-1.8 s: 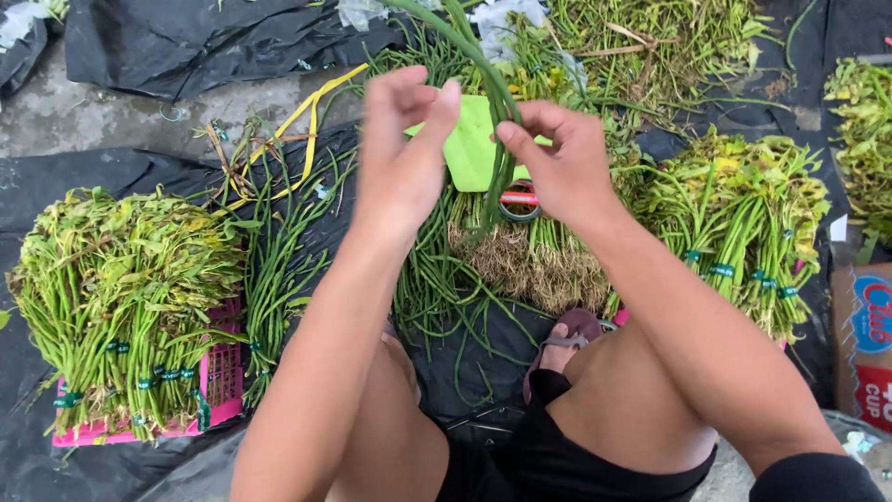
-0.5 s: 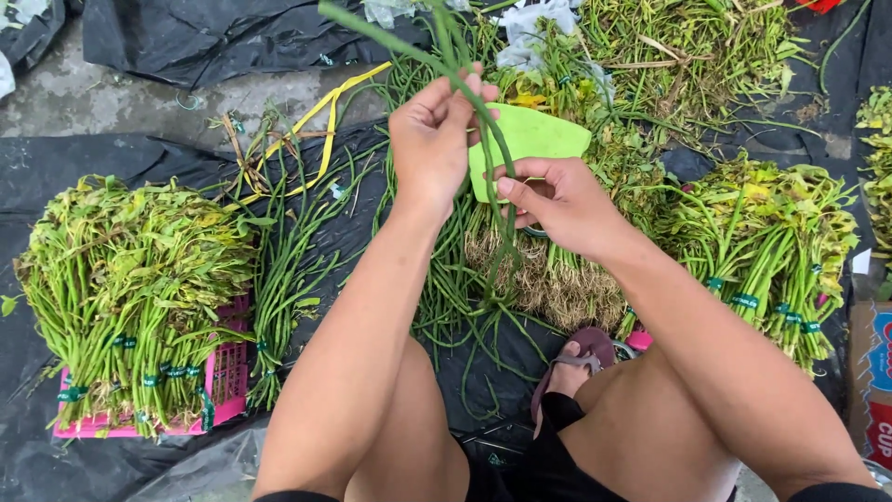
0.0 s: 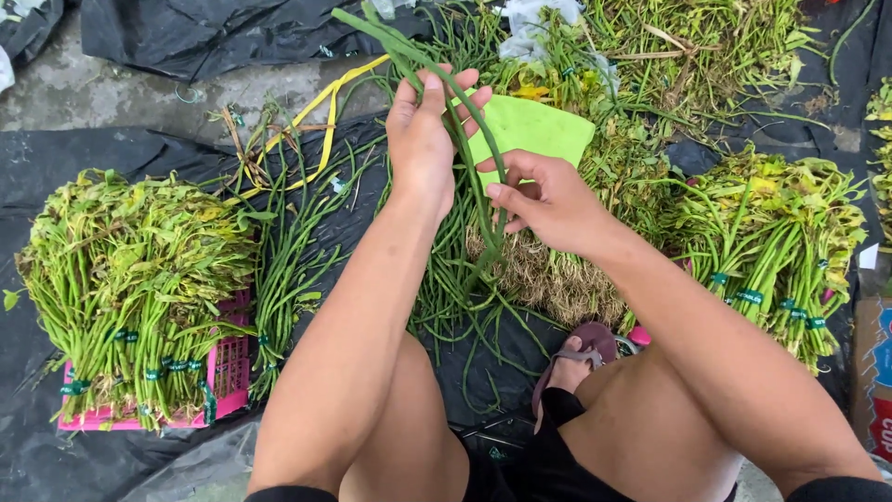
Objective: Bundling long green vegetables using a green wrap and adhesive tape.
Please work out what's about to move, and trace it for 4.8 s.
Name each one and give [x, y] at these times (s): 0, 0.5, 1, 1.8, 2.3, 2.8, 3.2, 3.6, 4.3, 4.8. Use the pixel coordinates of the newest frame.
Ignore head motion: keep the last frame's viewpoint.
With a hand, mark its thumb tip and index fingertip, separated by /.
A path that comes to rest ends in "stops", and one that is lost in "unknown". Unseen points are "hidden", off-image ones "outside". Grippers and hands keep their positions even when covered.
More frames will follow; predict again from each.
bunch of long green beans: [457, 123] [389, 122] [355, 102] [374, 73] [472, 101] [518, 100] [526, 97] [455, 110] [438, 93] [419, 102]
single long green bean: hidden hidden hidden [494, 107] [663, 132] [553, 95] hidden hidden hidden hidden
left hand: [429, 76]/[447, 73] [358, 71]/[397, 82] [386, 100]/[362, 109] [374, 72]/[406, 95] [494, 112]/[488, 132] [527, 115]/[525, 138] [523, 129]/[525, 156] [449, 80]/[474, 110] [446, 98]/[464, 111] [420, 98]/[441, 94]
right hand: [489, 189]/[476, 171] [432, 270]/[420, 235] [464, 279]/[459, 254] [477, 116]/[482, 117] [616, 136]/[625, 130] [536, 111]/[558, 116] [526, 105]/[537, 113] [483, 167]/[467, 137] [422, 212]/[429, 220] [435, 162]/[441, 192]

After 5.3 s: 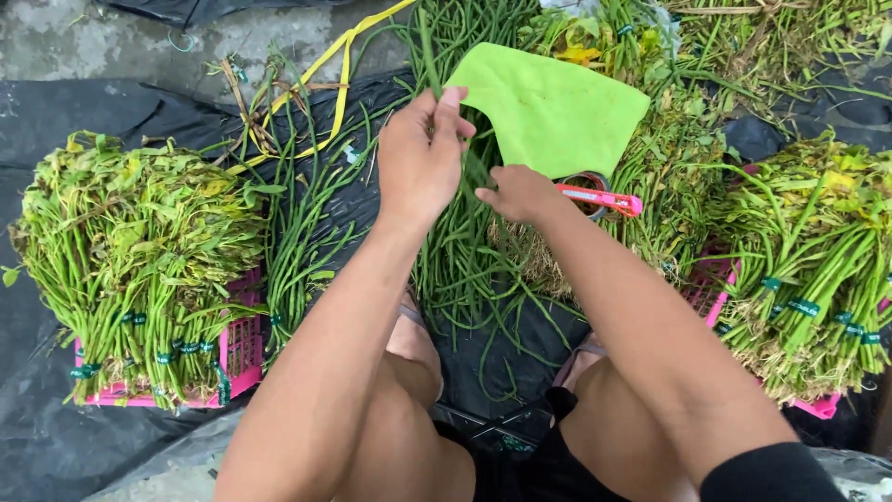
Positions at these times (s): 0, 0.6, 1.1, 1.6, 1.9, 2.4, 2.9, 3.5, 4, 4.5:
light green cloth: [557, 112] [553, 103] [622, 136] [683, 274] [685, 281] [681, 293] [681, 292] [624, 329] [597, 303] [627, 315]
single long green bean: [440, 100] [464, 94] [532, 88] [573, 127] [563, 119] [598, 101] [610, 86] [559, 104] [511, 108] [480, 91]
left hand: [453, 94]/[469, 94] [477, 100]/[491, 96] [557, 89]/[557, 99] [599, 131]/[614, 125] [563, 152]/[598, 82] [577, 157]/[595, 60] [579, 152]/[606, 87] [558, 118]/[557, 109] [536, 106]/[528, 134] [501, 89]/[501, 110]
right hand: [472, 183]/[487, 190] [502, 151]/[516, 141] [667, 51]/[691, 49] [768, 78]/[756, 96] [661, 112]/[596, 132] [601, 131]/[648, 97] [607, 140]/[602, 112] [567, 158]/[561, 162] [555, 144]/[555, 172] [558, 154]/[580, 189]

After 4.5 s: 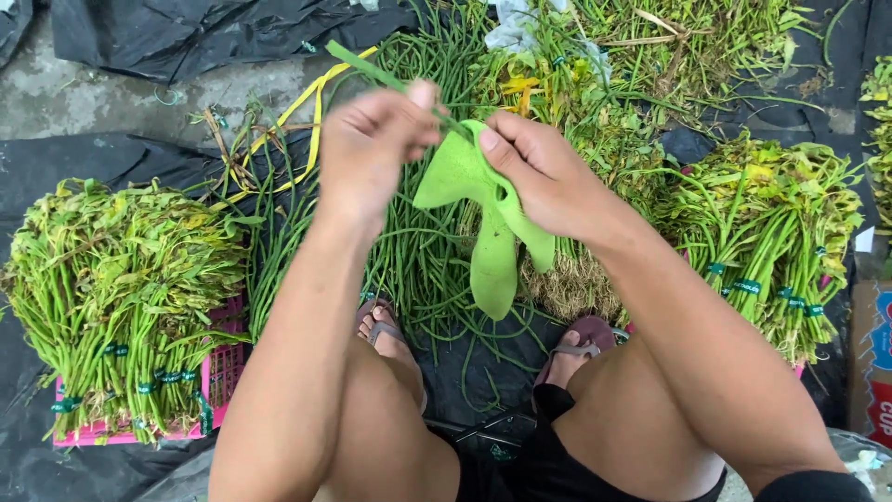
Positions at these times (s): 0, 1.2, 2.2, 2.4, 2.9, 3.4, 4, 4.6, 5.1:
light green cloth: [485, 202] [475, 196] [493, 199] [494, 197] [508, 194] [517, 219] [533, 210] [552, 271] [520, 128]
single long green bean: [411, 93] [375, 84] [392, 107] [404, 102] [377, 94] [374, 110] [542, 73] [404, 149] [461, 109]
left hand: [429, 91]/[433, 109] [395, 87]/[408, 90] [380, 75]/[397, 85] [404, 86]/[408, 87] [330, 70]/[338, 79] [328, 85]/[332, 83] [519, 239]/[523, 215] [362, 85]/[371, 80] [462, 140]/[465, 122]
right hand: [480, 139]/[506, 170] [484, 138]/[482, 168] [480, 154]/[512, 177] [476, 149]/[504, 172] [498, 143]/[536, 164] [498, 186]/[505, 203] [505, 125]/[495, 117] [481, 255]/[468, 216] [556, 83]/[559, 82]

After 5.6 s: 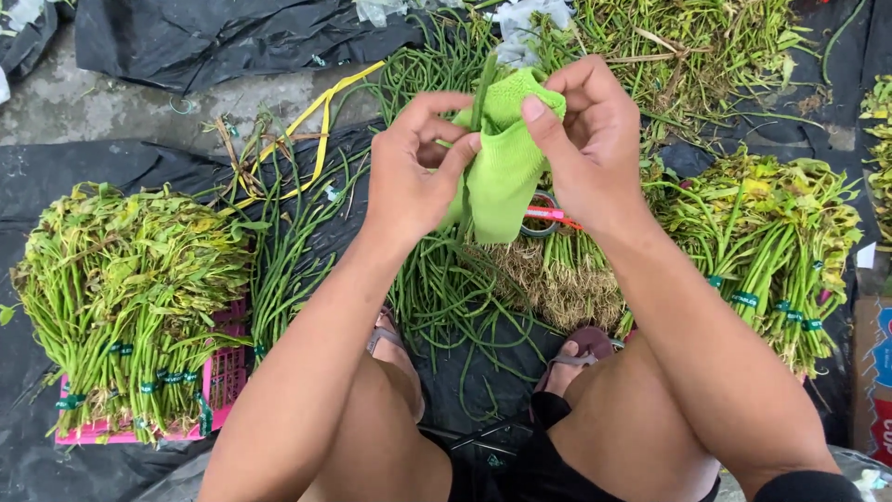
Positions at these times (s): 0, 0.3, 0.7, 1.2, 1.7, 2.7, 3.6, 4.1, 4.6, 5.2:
light green cloth: [505, 160] [511, 141] [521, 175] [494, 189] [476, 209] [487, 225] [501, 220] [509, 219] [514, 220] [528, 241]
single long green bean: [477, 123] [481, 110] [504, 123] [485, 137] [455, 129] [386, 102] [364, 98] [356, 89] [392, 112] [347, 101]
left hand: [477, 137]/[474, 109] [477, 140]/[480, 78] [490, 154]/[518, 125] [485, 145]/[474, 128] [450, 115]/[442, 120] [429, 126]/[426, 129] [394, 103]/[396, 115] [423, 105]/[428, 116] [426, 108]/[432, 118] [285, 78]/[295, 94]
right hand: [527, 101]/[546, 104] [539, 101]/[522, 107] [513, 113]/[535, 94] [487, 141]/[485, 128] [473, 147]/[456, 161] [470, 162]/[494, 191] [476, 164]/[509, 191] [490, 158]/[504, 189] [486, 157]/[521, 184] [518, 207]/[538, 223]

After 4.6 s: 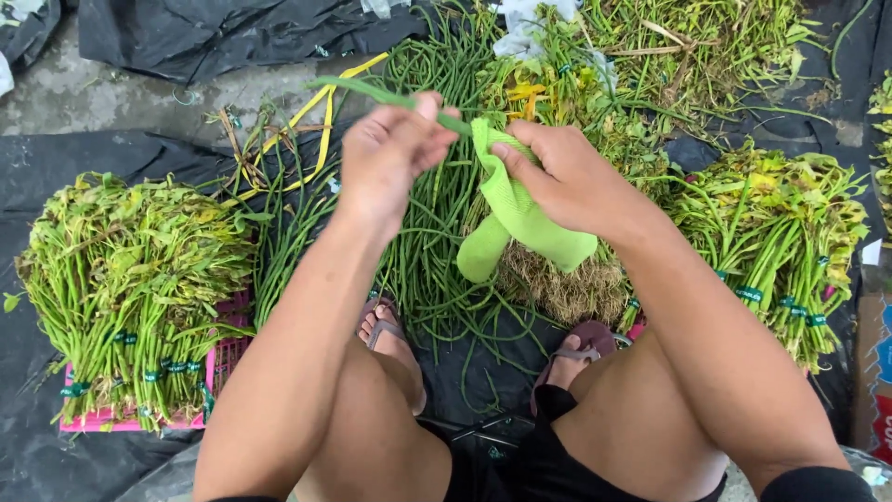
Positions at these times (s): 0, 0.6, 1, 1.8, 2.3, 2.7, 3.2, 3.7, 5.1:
light green cloth: [519, 212] [532, 233] [557, 186] [529, 236] [505, 134] [483, 104] [499, 170] [472, 208] [482, 213]
single long green bean: [397, 100] [351, 89] [404, 100] [399, 123] [441, 99] [491, 127] [496, 115] [482, 117] [385, 85]
left hand: [431, 97]/[438, 108] [289, 65]/[299, 82] [449, 150]/[387, 41] [392, 89]/[413, 78] [452, 106]/[470, 71] [501, 144]/[505, 104] [496, 122]/[481, 97] [478, 120]/[476, 106] [414, 83]/[424, 111]
right hand: [492, 147]/[526, 175] [523, 199]/[542, 215] [568, 71]/[564, 111] [486, 204]/[489, 218] [528, 87]/[520, 119] [495, 113]/[498, 103] [496, 117]/[492, 111] [483, 140]/[466, 119] [474, 154]/[504, 184]

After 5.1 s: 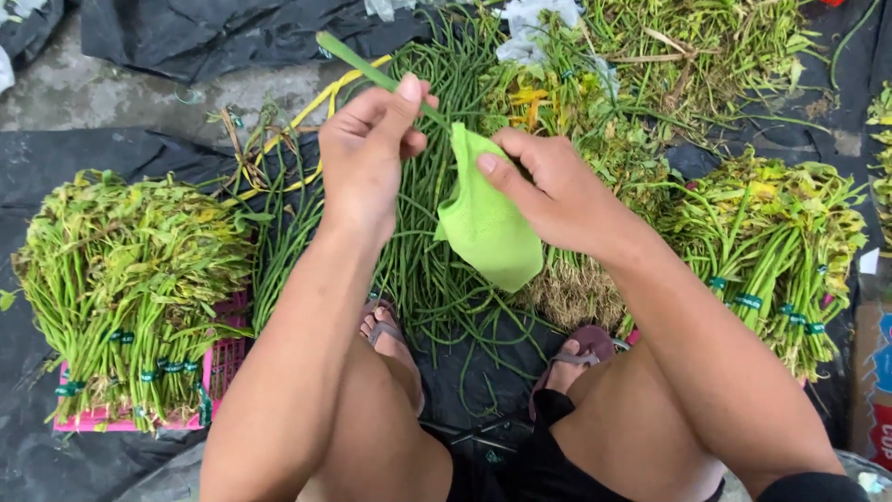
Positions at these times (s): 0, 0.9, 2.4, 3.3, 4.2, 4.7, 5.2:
light green cloth: [488, 216] [495, 211] [506, 214] [561, 196] [522, 215] [526, 156] [521, 166]
single long green bean: [393, 86] [370, 75] [342, 93] [544, 95] [427, 94] [523, 69] [531, 70]
left hand: [422, 85]/[431, 113] [389, 71]/[406, 97] [315, 67]/[331, 64] [527, 225]/[536, 134] [448, 114]/[436, 63] [495, 169]/[504, 67] [497, 145]/[524, 90]
right hand: [481, 157]/[510, 187] [483, 158]/[515, 184] [494, 168]/[534, 188] [540, 123]/[536, 126] [488, 148]/[494, 154] [557, 64]/[559, 77] [539, 78]/[535, 96]

